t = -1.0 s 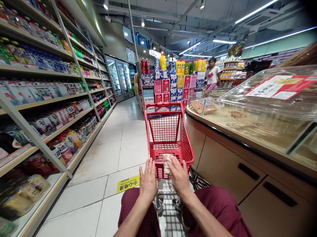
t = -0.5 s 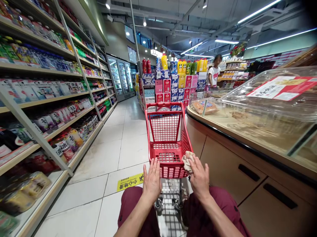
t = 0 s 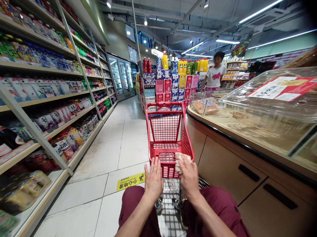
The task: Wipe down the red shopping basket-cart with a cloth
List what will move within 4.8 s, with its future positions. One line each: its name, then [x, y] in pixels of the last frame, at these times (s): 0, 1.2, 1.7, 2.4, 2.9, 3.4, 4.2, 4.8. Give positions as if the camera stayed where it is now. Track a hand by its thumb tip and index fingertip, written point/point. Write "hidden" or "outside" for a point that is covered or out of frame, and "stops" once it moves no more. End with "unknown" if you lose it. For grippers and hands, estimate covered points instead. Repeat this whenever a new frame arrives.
red shopping basket-cart: [168, 141] [168, 140] [168, 139] [160, 142] [149, 148] [145, 152] [145, 154] [146, 158]
white cloth: [181, 162] [173, 162] [180, 159] [193, 155] [178, 156] [171, 152] [179, 154] [146, 158]
left hand: [157, 177]/[160, 161] [154, 175]/[156, 159] [152, 170]/[155, 158] [162, 163]/[165, 150] [153, 164]/[153, 149] [159, 166]/[159, 150] [142, 166]/[141, 150] [128, 172]/[131, 153]
right hand: [183, 171]/[176, 160] [179, 168]/[171, 156] [186, 167]/[180, 154] [198, 165]/[191, 152] [183, 163]/[175, 150] [180, 157]/[173, 146] [180, 158]/[173, 147] [159, 162]/[149, 151]

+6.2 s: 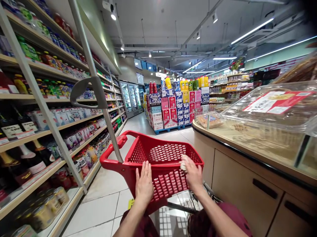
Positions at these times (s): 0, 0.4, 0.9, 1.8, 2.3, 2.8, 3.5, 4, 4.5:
red shopping basket-cart: [157, 166] [155, 165] [155, 165] [158, 165] [158, 166] [159, 165] [161, 167] [160, 169] [161, 171]
white cloth: [184, 165] [200, 163] [193, 165] [177, 168] [203, 185] [188, 169] [170, 171] [165, 187] [154, 185]
left hand: [149, 181]/[151, 164] [152, 181]/[153, 165] [154, 181]/[154, 165] [158, 184]/[159, 167] [167, 190]/[168, 174] [165, 193]/[166, 176] [154, 195]/[155, 177] [147, 197]/[148, 179] [139, 198]/[140, 179]
right hand: [186, 171]/[178, 159] [201, 171]/[194, 159] [196, 172]/[189, 161] [187, 175]/[179, 165] [209, 190]/[200, 178] [194, 184]/[187, 175] [176, 183]/[169, 175] [169, 187]/[162, 181] [158, 186]/[151, 181]

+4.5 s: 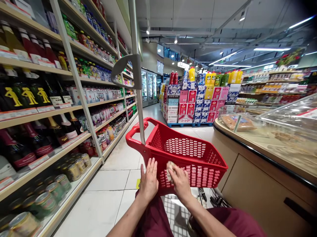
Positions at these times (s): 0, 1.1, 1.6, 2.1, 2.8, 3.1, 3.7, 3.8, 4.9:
red shopping basket-cart: [178, 159] [177, 160] [181, 148] [179, 150] [177, 153] [177, 153] [176, 154] [176, 152] [178, 158]
white cloth: [170, 170] [161, 176] [186, 157] [194, 160] [216, 162] [222, 173] [207, 177] [200, 168] [155, 150]
left hand: [154, 177]/[157, 162] [148, 174]/[150, 159] [186, 160]/[182, 145] unknown
right hand: [174, 172]/[167, 166] [164, 171]/[159, 167] [185, 166]/[184, 157] [196, 170]/[194, 163] [220, 176]/[214, 166] [228, 181]/[220, 172] [210, 176]/[204, 168] [204, 175]/[198, 168] [158, 160]/[155, 154]

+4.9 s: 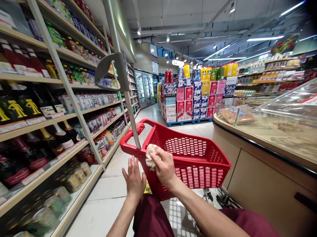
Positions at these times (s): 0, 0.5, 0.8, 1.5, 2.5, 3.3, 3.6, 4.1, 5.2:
red shopping basket-cart: [177, 162] [176, 162] [174, 158] [173, 157] [172, 159] [171, 158] [172, 158] [172, 158] [174, 160]
white cloth: [151, 156] [146, 154] [171, 158] [193, 159] [206, 158] [199, 158] [210, 157] [194, 158] [211, 158]
left hand: [141, 173]/[138, 159] [139, 170]/[134, 157] [150, 162]/[150, 148] [170, 170]/[170, 154] [171, 173]/[172, 157] [175, 174]/[171, 157] [174, 174]/[172, 158] stops
right hand: [156, 166]/[151, 160] [149, 155]/[144, 147] [180, 159]/[173, 153] [204, 163]/[197, 154] [213, 167]/[208, 157] [203, 165]/[199, 157] [215, 167]/[209, 159] [203, 165]/[199, 159] [217, 167]/[210, 159]

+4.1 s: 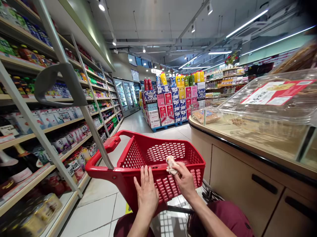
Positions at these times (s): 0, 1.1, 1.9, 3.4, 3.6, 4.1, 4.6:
red shopping basket-cart: [151, 168] [152, 170] [153, 170] [151, 178] [152, 177] [153, 172] [153, 170]
white cloth: [171, 165] [188, 161] [186, 161] [141, 170] [123, 171] [163, 167] [200, 160]
left hand: [153, 186]/[150, 168] [153, 187]/[151, 168] [153, 188]/[152, 169] [104, 193]/[106, 171] [104, 191]/[106, 170] [138, 189]/[137, 169] [151, 187]/[153, 169]
right hand: [180, 170]/[176, 164] [193, 169]/[187, 162] [192, 170]/[182, 161] [143, 177]/[136, 170] [134, 179]/[125, 174] [169, 174]/[159, 168] [197, 168]/[191, 160]

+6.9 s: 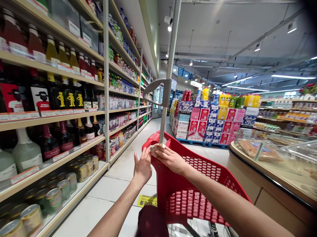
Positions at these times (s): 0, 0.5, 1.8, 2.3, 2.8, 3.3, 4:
red shopping basket-cart: [191, 181] [188, 183] [192, 183] [195, 184] [195, 179] [196, 179] [195, 176]
white cloth: [156, 149] [160, 124] [161, 181] [164, 193] [172, 167] [187, 189] [205, 197]
left hand: [148, 167]/[151, 152] [148, 168]/[150, 152] [148, 171]/[150, 153] [149, 176]/[153, 158] [158, 182]/[163, 165] [174, 187]/[179, 169] [194, 194]/[200, 179]
right hand: [160, 154]/[152, 150] [164, 139]/[155, 134] [162, 189]/[157, 186] [165, 190]/[159, 184] [175, 183]/[170, 175] [189, 191]/[183, 182] [209, 201]/[204, 191]

